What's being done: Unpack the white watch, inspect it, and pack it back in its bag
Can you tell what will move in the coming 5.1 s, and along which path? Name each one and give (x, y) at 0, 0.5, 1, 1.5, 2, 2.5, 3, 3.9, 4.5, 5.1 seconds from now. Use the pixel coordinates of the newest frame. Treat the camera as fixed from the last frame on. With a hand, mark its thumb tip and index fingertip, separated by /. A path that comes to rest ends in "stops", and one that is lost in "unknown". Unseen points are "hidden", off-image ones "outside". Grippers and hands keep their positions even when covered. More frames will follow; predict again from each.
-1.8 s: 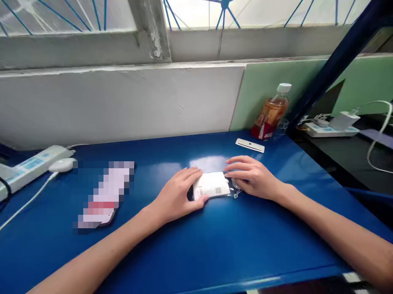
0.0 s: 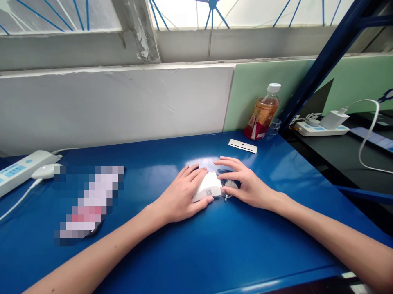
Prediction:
white wristwatch: hidden (226, 178) (233, 182) (238, 168) (254, 158) (212, 153) (212, 153) (209, 163) stops
clear plastic bag with white label and round tag: (208, 185) (208, 186) (209, 187) (208, 187) (209, 187) (208, 189) (195, 184) stops
left hand: (211, 199)/(212, 174) (211, 199)/(210, 172) (212, 199)/(211, 173) (211, 199)/(209, 171) (213, 200)/(206, 171) (214, 203)/(212, 168) (214, 174)/(220, 180) (214, 172)/(231, 184) stops
right hand: (222, 188)/(216, 183) (234, 185)/(227, 174) (231, 190)/(227, 182) (233, 173)/(235, 169) (251, 142)/(247, 146) (205, 132)/(194, 134) (214, 131)/(196, 131) (209, 139)/(189, 148) (212, 135)/(188, 147) (213, 136)/(191, 148)

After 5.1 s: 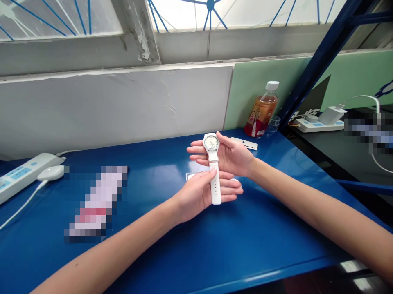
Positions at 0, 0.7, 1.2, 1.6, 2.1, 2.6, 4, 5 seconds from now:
left hand: (218, 168)/(234, 178) (218, 166)/(232, 179) (223, 169)/(234, 177) (224, 171)/(237, 182) (225, 174)/(239, 182) (221, 174)/(233, 177) (222, 173)/(235, 180) (226, 174)/(230, 174)
right hand: (215, 134)/(193, 145) (214, 137)/(194, 144) (210, 134)/(203, 139) (208, 152)/(194, 146) (208, 146)/(195, 145) (208, 144)/(195, 146) (212, 143)/(197, 144) (214, 131)/(193, 149)

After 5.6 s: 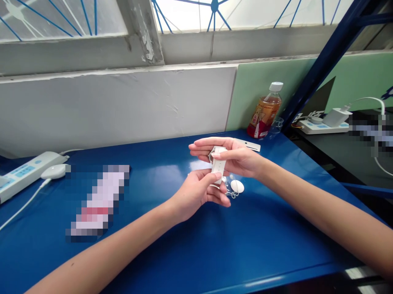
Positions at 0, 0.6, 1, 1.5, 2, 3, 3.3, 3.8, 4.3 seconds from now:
white wristwatch: (218, 163) (218, 164) (217, 163) (218, 164) (217, 163) (230, 169) (232, 170) (228, 176) (228, 178)
clear plastic bag with white label and round tag: (201, 179) (201, 179) (201, 179) (201, 179) (204, 180) (210, 182) (212, 182) stops
left hand: (225, 173)/(230, 180) (224, 171)/(235, 180) (223, 169)/(232, 178) (224, 168)/(233, 179) (222, 166)/(230, 178) (222, 188)/(216, 169) (221, 195)/(218, 174) (216, 194)/(215, 173) (218, 196)/(215, 174)
right hand: (216, 156)/(199, 144) (221, 129)/(196, 141) (219, 133)/(198, 142) (212, 143)/(198, 145) (213, 148)/(198, 144) (233, 162)/(230, 162) (237, 162)/(235, 162) (233, 171)/(233, 173) (238, 179)/(235, 178)

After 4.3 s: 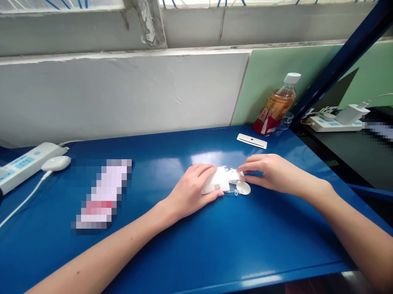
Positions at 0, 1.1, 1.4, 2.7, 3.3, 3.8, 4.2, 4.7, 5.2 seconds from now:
white wristwatch: (232, 176) hidden hidden hidden hidden hidden hidden (226, 166) (233, 172)
clear plastic bag with white label and round tag: (218, 180) (218, 179) (219, 179) (219, 180) (219, 181) (220, 180) (221, 180) (224, 169) (231, 177)
left hand: (222, 194)/(220, 172) (221, 190)/(223, 171) (223, 197)/(220, 169) (221, 195)/(220, 169) (221, 193)/(219, 169) (221, 193)/(219, 169) (221, 192)/(222, 164) (203, 176)/(209, 154) (214, 186)/(214, 157)
right hand: (243, 177)/(239, 175) (236, 181)/(221, 169) (239, 172)/(228, 164) (228, 202)/(222, 175) (221, 217)/(222, 174) (231, 178)/(223, 172) (233, 172)/(225, 169) (246, 162)/(239, 161) (240, 156)/(238, 162)

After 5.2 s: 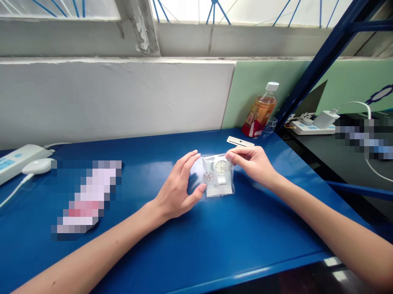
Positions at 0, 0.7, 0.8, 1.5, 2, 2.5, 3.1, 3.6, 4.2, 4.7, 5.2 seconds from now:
white wristwatch: (221, 171) (213, 179) (213, 178) (212, 176) (212, 176) (213, 175) (213, 175) (212, 171) (212, 176) stops
clear plastic bag with white label and round tag: (219, 176) (215, 185) (214, 184) (213, 181) (213, 181) (213, 181) (213, 180) (210, 175) (209, 177) stops
left hand: (202, 184)/(202, 156) (214, 203)/(212, 165) (214, 203)/(211, 164) (215, 206)/(209, 162) (214, 204)/(207, 164) (212, 195)/(207, 164) (212, 196)/(206, 162) (201, 179)/(203, 162) (209, 189)/(205, 164) (205, 194)/(201, 165) (204, 194)/(199, 164)
right hand: (227, 155)/(226, 162) (220, 175)/(211, 166) (219, 183)/(210, 167) (226, 201)/(215, 161) (226, 202)/(215, 161) (227, 198)/(216, 160) (227, 199)/(215, 161) (227, 174)/(221, 168) (226, 187)/(217, 163) (227, 190)/(215, 163) (227, 190)/(216, 160)

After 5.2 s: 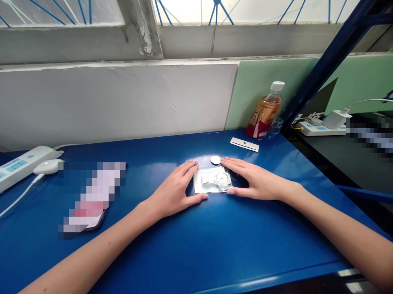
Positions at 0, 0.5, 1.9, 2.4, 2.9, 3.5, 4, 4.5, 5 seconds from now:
left hand: (207, 197)/(202, 166) (206, 197)/(203, 169) (202, 188)/(204, 171) (205, 193)/(204, 162) (209, 199)/(206, 170) (209, 199)/(210, 171) (209, 199)/(209, 172) (209, 199)/(208, 173) (203, 191)/(201, 168)
right hand: (230, 193)/(219, 162) (230, 193)/(220, 161) (232, 184)/(219, 176) (232, 167)/(225, 170) (231, 194)/(220, 167) (225, 187)/(213, 168) (230, 182)/(213, 170) (234, 179)/(214, 170) (235, 177)/(225, 173)

